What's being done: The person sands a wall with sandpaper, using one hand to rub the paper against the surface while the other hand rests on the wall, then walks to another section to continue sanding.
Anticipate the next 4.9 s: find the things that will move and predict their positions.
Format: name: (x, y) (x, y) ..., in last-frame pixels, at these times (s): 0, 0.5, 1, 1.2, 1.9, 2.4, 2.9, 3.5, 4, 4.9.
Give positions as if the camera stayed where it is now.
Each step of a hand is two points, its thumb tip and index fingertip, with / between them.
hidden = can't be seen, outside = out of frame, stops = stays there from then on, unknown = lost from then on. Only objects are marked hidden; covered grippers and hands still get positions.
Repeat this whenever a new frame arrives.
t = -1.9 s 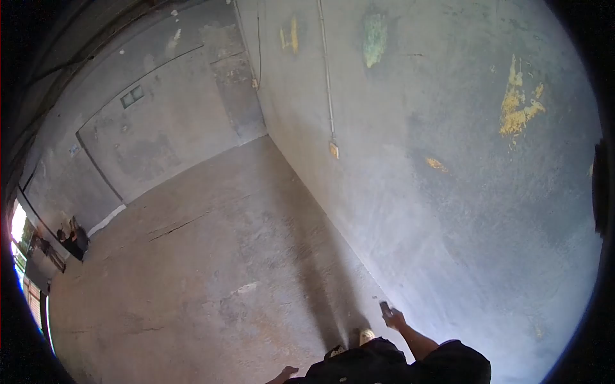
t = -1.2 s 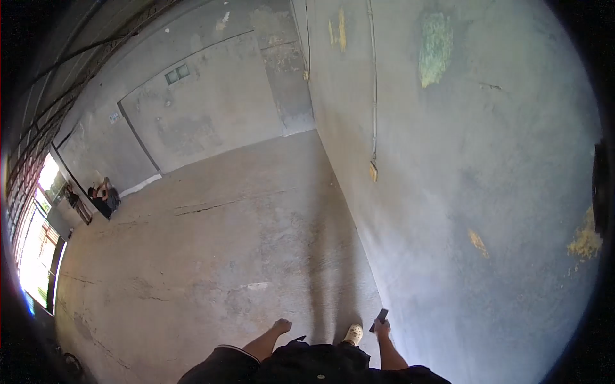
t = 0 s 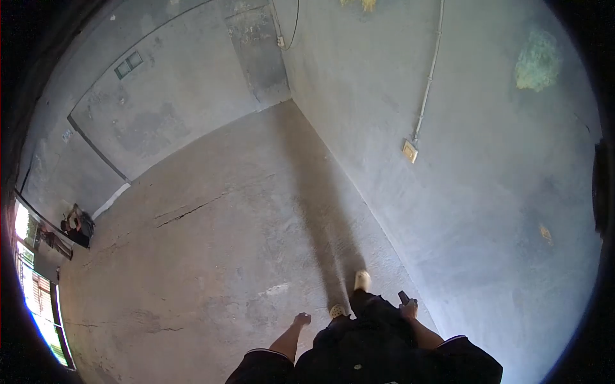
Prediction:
gray folded sandpaper: (405, 300) (395, 252) (401, 255) (393, 231) (322, 175) (320, 162) (303, 135) (322, 138) (287, 107) (287, 93)
left hand: (314, 314)/(310, 315) (279, 294)/(273, 295) (336, 231)/(333, 232) (309, 249)/(305, 253) (279, 199)/(280, 204) (271, 204)/(269, 205) (263, 166)/(262, 169) (247, 139)/(246, 142) (233, 145)/(232, 150) (256, 99)/(256, 100)
right hand: (398, 306)/(407, 301) (390, 255)/(395, 258) (396, 257)/(402, 260) (389, 233)/(394, 237) (320, 179)/(326, 181) (315, 162)/(319, 165) (299, 136)/(305, 139) (325, 137)/(328, 139) (284, 109)/(288, 109) (285, 92)/(288, 94)

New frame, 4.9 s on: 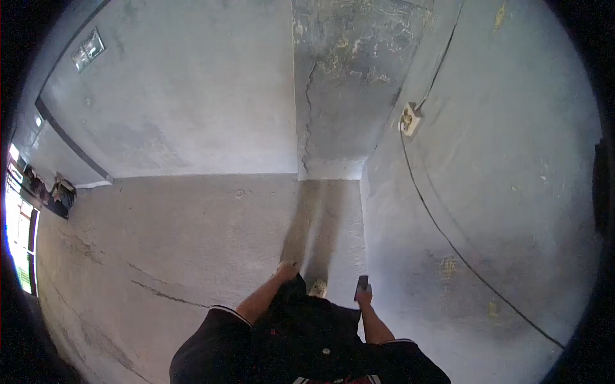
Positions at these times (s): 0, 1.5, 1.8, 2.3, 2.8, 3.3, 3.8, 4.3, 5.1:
gray folded sandpaper: (361, 286) (350, 14) (350, 30) (333, 40) (347, 13) (339, 34) (344, 6) (334, 38) (345, 54)
left hand: (298, 268)/(297, 265) (295, 58)/(293, 48) (311, 24)/(303, 14) (310, 26)/(303, 18) unknown
right hand: (359, 284)/(362, 284) (343, 25)/(347, 12) (349, 38)/(339, 29) (335, 43)/(334, 31) (346, 23)/(342, 9) (338, 42)/(336, 29) (337, 16)/(341, 3) (341, 44)/(335, 33) (348, 61)/(342, 51)

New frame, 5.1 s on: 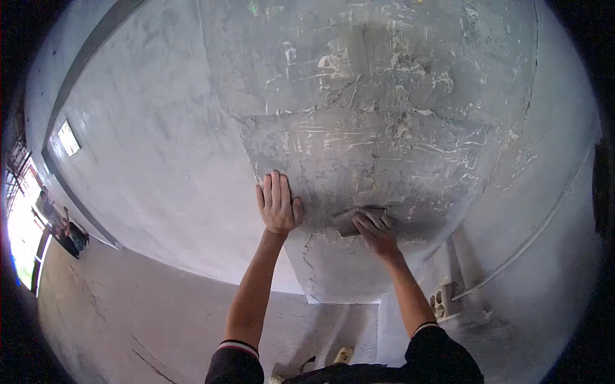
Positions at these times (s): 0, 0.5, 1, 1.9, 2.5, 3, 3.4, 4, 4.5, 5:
gray folded sandpaper: (359, 221) (358, 224) (361, 228) (364, 228) (379, 236) (377, 237) (361, 261) (355, 270) (357, 252) (337, 254)
left hand: (296, 196)/(281, 174) (295, 202)/(279, 181) (299, 205)/(283, 184) stops
right hand: (365, 231)/(355, 217) (361, 233)/(353, 222) (357, 237)/(354, 225) (356, 239)/(352, 226) (382, 248)/(379, 237) (369, 248)/(374, 234) (359, 271)/(360, 262) (357, 275)/(354, 272) (351, 256)/(349, 251) (341, 259)/(338, 253)

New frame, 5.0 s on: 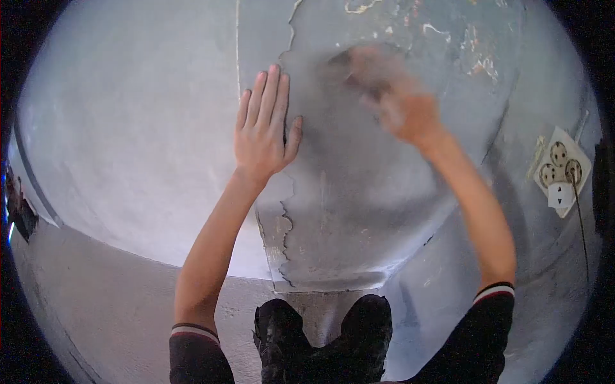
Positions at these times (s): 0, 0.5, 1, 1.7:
gray folded sandpaper: (365, 65) (420, 33) (362, 103) (370, 94)
right hand: (372, 88)/(370, 57) (401, 67)/(403, 47) (394, 112)/(392, 94) (384, 119)/(377, 102)

